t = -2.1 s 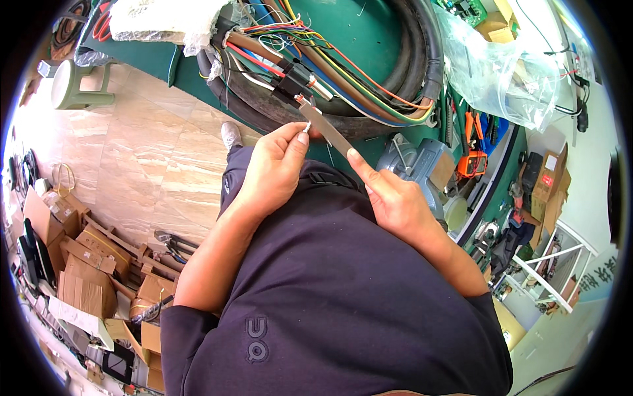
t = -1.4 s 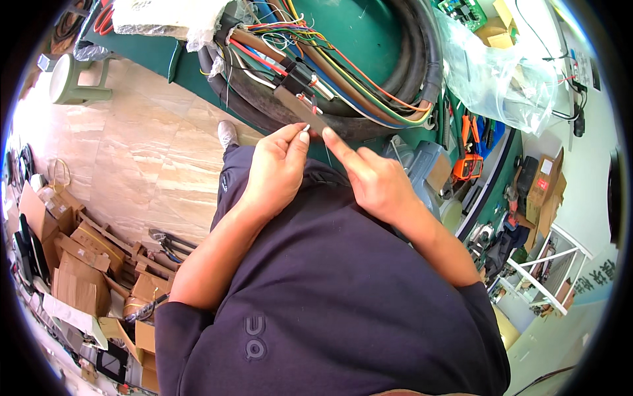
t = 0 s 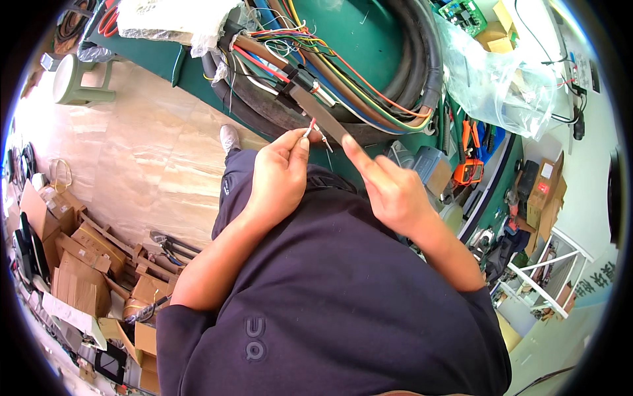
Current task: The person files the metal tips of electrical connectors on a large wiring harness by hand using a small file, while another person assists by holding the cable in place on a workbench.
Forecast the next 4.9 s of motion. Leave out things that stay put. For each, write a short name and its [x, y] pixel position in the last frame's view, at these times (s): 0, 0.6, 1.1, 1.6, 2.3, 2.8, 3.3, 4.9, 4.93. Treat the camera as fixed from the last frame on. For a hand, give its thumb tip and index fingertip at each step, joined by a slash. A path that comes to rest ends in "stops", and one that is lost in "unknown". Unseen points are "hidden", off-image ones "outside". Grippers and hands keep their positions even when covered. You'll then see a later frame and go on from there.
flat metal file with black and orange handle: [326, 121] [332, 146] [322, 138] [312, 130] [318, 122] [322, 133] [324, 124] [319, 123] [325, 128]
right hand: [367, 177]/[342, 140] [369, 191]/[344, 159] [366, 185]/[338, 152] [356, 176]/[328, 145] [365, 173]/[338, 139] [366, 182]/[338, 151] [369, 176]/[343, 142] [363, 175]/[338, 138] [366, 179]/[341, 142]

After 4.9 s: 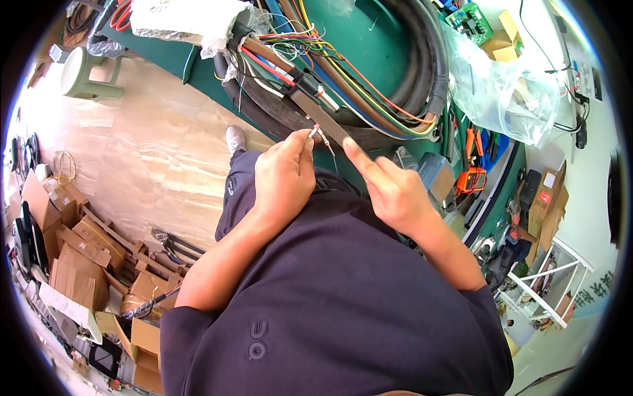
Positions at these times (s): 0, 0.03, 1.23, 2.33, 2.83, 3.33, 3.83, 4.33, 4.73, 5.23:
flat metal file with black and orange handle: [327, 124] [333, 128] [333, 134] [324, 123] [331, 127] [329, 122] [332, 123] [315, 114] [315, 108] [324, 128]
right hand: [369, 176]/[345, 138] [372, 180]/[348, 143] [370, 187]/[348, 151] [364, 180]/[342, 141] [367, 181]/[346, 142] [366, 180]/[346, 142] [362, 178]/[346, 138] [349, 171]/[332, 129] [349, 166]/[332, 125] [358, 177]/[336, 140]

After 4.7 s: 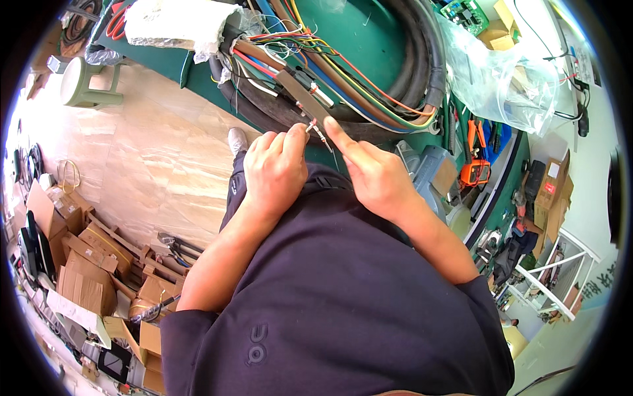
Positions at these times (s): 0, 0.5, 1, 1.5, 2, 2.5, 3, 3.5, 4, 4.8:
flat metal file with black and orange handle: [311, 105] [320, 124] [359, 80] [344, 93] [335, 100] [334, 118] [330, 145] [329, 141] [320, 134] [329, 137]
red wire with metal pin terminal: [310, 126] [304, 128] [305, 119] [296, 119] [294, 120] [302, 129] [307, 135] stops
left hand: [298, 141]/[303, 129] [296, 138]/[299, 128] [300, 127]/[307, 134] [289, 122]/[306, 131] [287, 123]/[304, 131] [300, 137]/[312, 130] [308, 143]/[318, 138] [308, 141]/[319, 139] [306, 141]/[316, 134] [307, 142]/[313, 138]
right hand: [347, 162]/[328, 121] [357, 172]/[333, 136] [377, 147]/[370, 104] [364, 159]/[362, 114] [358, 164]/[356, 119] [361, 175]/[353, 133] [366, 193]/[347, 156] [371, 185]/[341, 153] [363, 181]/[336, 149] [371, 184]/[345, 152]

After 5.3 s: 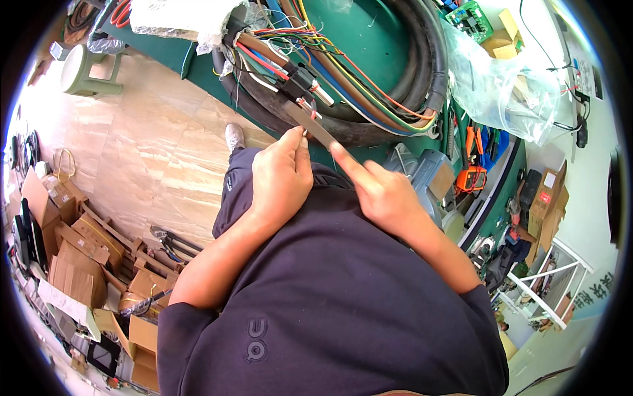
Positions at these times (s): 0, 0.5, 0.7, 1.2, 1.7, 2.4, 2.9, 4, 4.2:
flat metal file with black and orange handle: [318, 132] [296, 116] [321, 124] [321, 132] [356, 116] [380, 133] [381, 132] [364, 54] [362, 55]
red wire with metal pin terminal: [305, 133] [299, 131] [303, 129] [302, 130] [308, 127] [301, 135] [314, 135] [336, 99] [336, 100]
left hand: [305, 139]/[307, 131] [302, 138]/[304, 130] [301, 140]/[305, 133] [302, 139]/[303, 132] [308, 144]/[309, 134] [262, 135]/[263, 138] [312, 124]/[325, 107] [327, 107]/[327, 99] [324, 108]/[324, 99]
right hand: [358, 179]/[333, 144] [344, 169]/[320, 132] [360, 176]/[335, 138] [360, 182]/[334, 145] [370, 175]/[367, 138] [368, 183]/[394, 143] [361, 178]/[381, 146] [350, 80]/[349, 94] [350, 79]/[347, 94]

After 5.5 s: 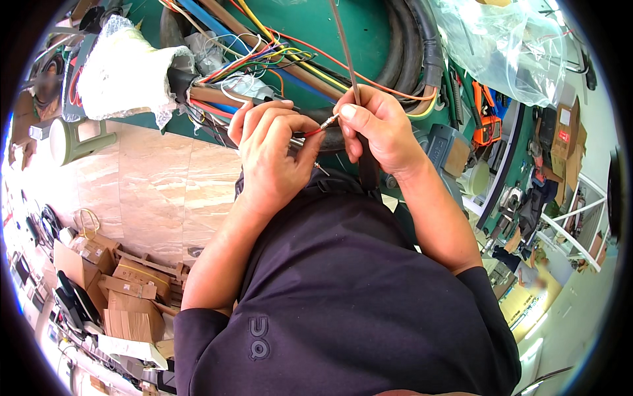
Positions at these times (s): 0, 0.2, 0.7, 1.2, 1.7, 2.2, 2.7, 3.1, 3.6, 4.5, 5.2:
flat metal file with black and orange handle: [351, 69] [354, 69] [356, 71] [355, 70] [355, 69] [354, 68] [350, 65] [347, 62] [301, 59] [346, 114] [356, 113]
red wire with metal pin terminal: [328, 122] [330, 123] [330, 123] [328, 120] [325, 119] [325, 119] [323, 115] [321, 116] [293, 139] [292, 158] [293, 164]
left hand: [317, 133]/[311, 127] [317, 132]/[310, 127] [318, 133]/[312, 124] [315, 131]/[309, 126] [316, 130]/[309, 126] [315, 130]/[309, 126] [314, 125]/[310, 124] [313, 126]/[310, 123] [288, 139]/[283, 124] [287, 164]/[298, 172] [288, 176]/[288, 169]
right hand: [342, 105]/[336, 113] [343, 107]/[337, 115] [345, 108]/[338, 116] [341, 103]/[338, 113] [337, 100]/[343, 114] [336, 99]/[340, 114] [329, 93]/[342, 115] [325, 92]/[337, 112] [308, 95]/[301, 120] [358, 167]/[354, 142] [365, 166]/[368, 130]

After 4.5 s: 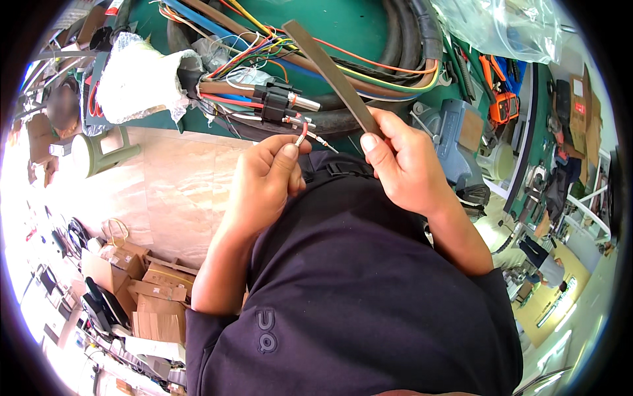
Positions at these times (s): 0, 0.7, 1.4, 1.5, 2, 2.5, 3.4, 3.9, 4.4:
flat metal file with black and orange handle: [343, 89] [355, 89] [347, 125] [345, 148] [293, 140] [285, 125] [292, 100] [313, 103] [308, 111]
red wire with metal pin terminal: [301, 140] [303, 145] [286, 142] [283, 141] [278, 130] [276, 125] [279, 120] stops
left hand: [293, 143]/[306, 152] [297, 156]/[297, 150] [278, 139]/[272, 162] [277, 140]/[269, 160] [273, 128]/[272, 147] [272, 120]/[263, 138] [275, 117]/[265, 134] stops
right hand: [361, 138]/[356, 116] [370, 138]/[370, 104] [324, 177]/[351, 144] [305, 196]/[338, 165] [261, 199]/[291, 163] [266, 199]/[284, 147] [271, 183]/[289, 128] [282, 181]/[304, 126] [281, 191]/[298, 136]

